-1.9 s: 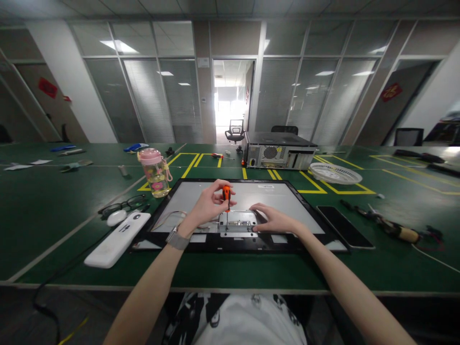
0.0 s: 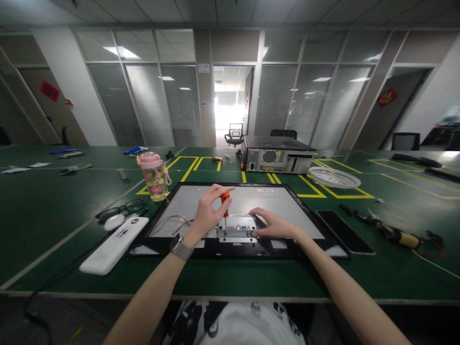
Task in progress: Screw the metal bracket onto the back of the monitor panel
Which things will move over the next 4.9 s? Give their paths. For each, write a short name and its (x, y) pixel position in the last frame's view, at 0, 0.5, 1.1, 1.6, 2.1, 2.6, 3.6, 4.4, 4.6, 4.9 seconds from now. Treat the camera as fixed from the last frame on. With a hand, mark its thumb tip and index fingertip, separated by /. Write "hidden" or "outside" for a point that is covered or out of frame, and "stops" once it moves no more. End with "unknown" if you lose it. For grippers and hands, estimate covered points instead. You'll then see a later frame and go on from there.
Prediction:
orange and black screwdriver: (226, 207) (226, 206) (226, 208) (226, 208) (228, 207) (226, 206) (228, 206) (238, 205) (239, 207) (243, 209)
left hand: (229, 198)/(236, 190) (229, 202)/(237, 188) (230, 204)/(237, 190) (232, 206)/(237, 190) (228, 208)/(238, 189) (229, 208)/(237, 188) (230, 209)/(236, 192) (240, 205)/(237, 188) (242, 207)/(241, 190) (244, 210)/(247, 193)

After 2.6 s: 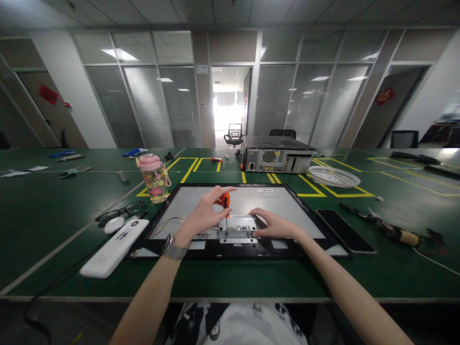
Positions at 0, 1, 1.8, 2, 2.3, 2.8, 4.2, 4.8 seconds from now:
orange and black screwdriver: (226, 207) (228, 207) (238, 206) (240, 207) (243, 209) (248, 210) stops
left hand: (229, 208)/(237, 188) (231, 210)/(236, 193) (240, 205)/(237, 188) (242, 208)/(241, 191) (244, 210)/(247, 193) (248, 208)/(253, 194) stops

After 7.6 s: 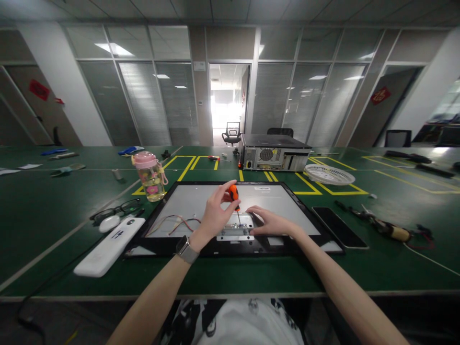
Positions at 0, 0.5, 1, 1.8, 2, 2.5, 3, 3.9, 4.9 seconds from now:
orange and black screwdriver: (236, 200) (196, 203) (190, 204) (184, 207) stops
silver metal bracket: (236, 226) (235, 226) (235, 226) (234, 221) (235, 217) (234, 218) (234, 220) (235, 225) (235, 225)
left hand: (237, 200)/(235, 181) (196, 204)/(198, 204) (189, 206)/(190, 204) (219, 229)/(226, 210) (221, 223)/(226, 205) (221, 223)/(225, 208) (218, 228)/(225, 205) (218, 233)/(227, 212) (224, 231)/(232, 214)
right hand: (251, 235)/(244, 215) (251, 234)/(245, 214) (251, 234)/(245, 214) (250, 229)/(245, 209) (249, 224)/(244, 206) (248, 224)/(244, 208) (249, 227)/(245, 210) (253, 232)/(248, 213) (248, 231)/(240, 219)

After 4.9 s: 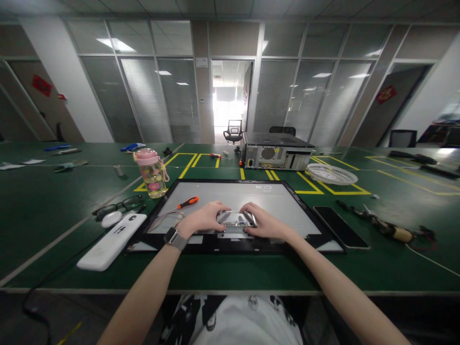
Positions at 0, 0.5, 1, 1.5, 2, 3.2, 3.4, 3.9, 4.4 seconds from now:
orange and black screwdriver: (185, 204) (185, 204) (189, 203) (233, 199) (264, 191) (254, 202) (253, 204) (255, 202) (252, 200)
left hand: (224, 229)/(232, 212) (227, 226)/(236, 214) (187, 204)/(187, 204) (236, 200)/(229, 197) (214, 199)/(221, 195) (218, 207)/(222, 202) stops
right hand: (248, 229)/(241, 217) (250, 230)/(240, 219) (247, 213)/(242, 206) (240, 196)/(234, 192) (266, 182)/(268, 176) (253, 199)/(255, 188) (253, 205)/(250, 190) (252, 198)/(253, 190) (255, 196)/(251, 187)

